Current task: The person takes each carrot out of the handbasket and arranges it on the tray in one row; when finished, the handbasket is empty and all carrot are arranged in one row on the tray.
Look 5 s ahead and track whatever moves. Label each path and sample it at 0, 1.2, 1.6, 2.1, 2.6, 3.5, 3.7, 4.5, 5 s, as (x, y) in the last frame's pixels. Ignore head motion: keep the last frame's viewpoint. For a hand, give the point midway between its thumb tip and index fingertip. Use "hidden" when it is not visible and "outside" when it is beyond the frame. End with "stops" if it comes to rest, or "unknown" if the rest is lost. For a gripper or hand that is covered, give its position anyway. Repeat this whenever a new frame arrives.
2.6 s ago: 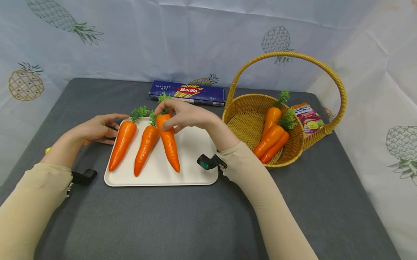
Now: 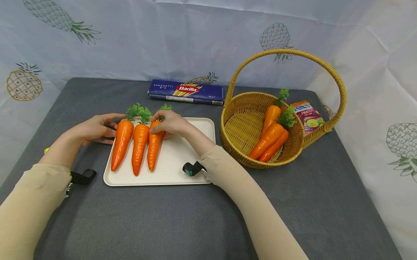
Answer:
right hand: (148, 127) (152, 122) (149, 117) (154, 109) (182, 91) (247, 78) (256, 78) (271, 89) (269, 97)

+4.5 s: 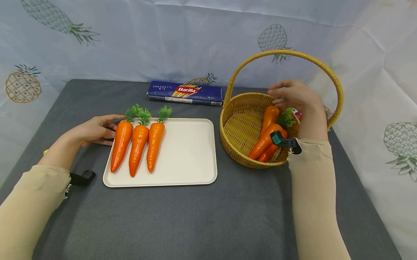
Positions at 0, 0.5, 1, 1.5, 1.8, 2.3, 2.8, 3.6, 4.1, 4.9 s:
light orange toy carrot: (269, 120) (269, 120) (269, 120) (269, 120) (266, 121) (263, 124) (260, 124) (253, 110) (241, 112) (209, 127)
right hand: (269, 89) (268, 97) (257, 116) (272, 102) (266, 106) (259, 112) (258, 113) (254, 94) (244, 93) (207, 106)

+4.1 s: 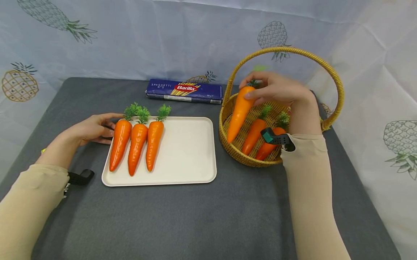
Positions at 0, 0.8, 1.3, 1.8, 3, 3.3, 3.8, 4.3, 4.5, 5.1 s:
light orange toy carrot: (240, 111) (208, 126) (186, 131) (175, 139) (167, 142) (166, 142) (166, 142) (170, 143) stops
right hand: (243, 91) (206, 105) (182, 109) (169, 120) (162, 126) (162, 126) (163, 123) (166, 116) (173, 108) (207, 80)

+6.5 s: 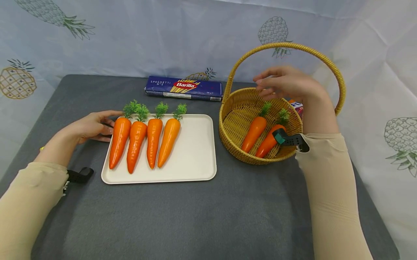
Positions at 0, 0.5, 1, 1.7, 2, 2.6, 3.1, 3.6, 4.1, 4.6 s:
orange toy carrot: (255, 133) (255, 133) (255, 133) (255, 133) (255, 133) (253, 133) (252, 134) (253, 134) (253, 122) (244, 114)
right hand: (257, 80) (263, 86) (262, 92) (259, 108) (257, 113) (251, 119) (250, 121) (251, 120) (254, 105) (245, 94)

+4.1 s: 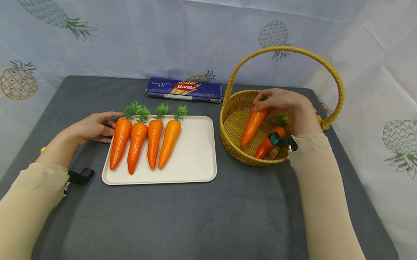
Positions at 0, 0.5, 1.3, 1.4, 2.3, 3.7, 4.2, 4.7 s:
orange toy carrot: (254, 123) (245, 115) (216, 135) (213, 137) (186, 139) (182, 142) stops
right hand: (254, 107) (245, 96) (212, 116) (209, 118) (179, 120) (177, 125) (179, 125) (181, 120)

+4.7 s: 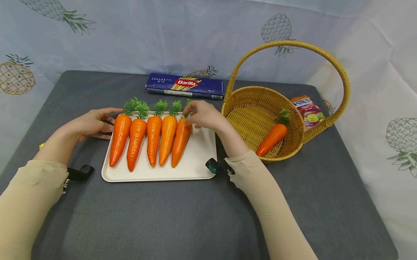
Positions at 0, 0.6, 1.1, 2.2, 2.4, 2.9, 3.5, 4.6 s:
right hand: (182, 117) (185, 110) (191, 102) (252, 78) (259, 81) (264, 97) (271, 103) (276, 116)

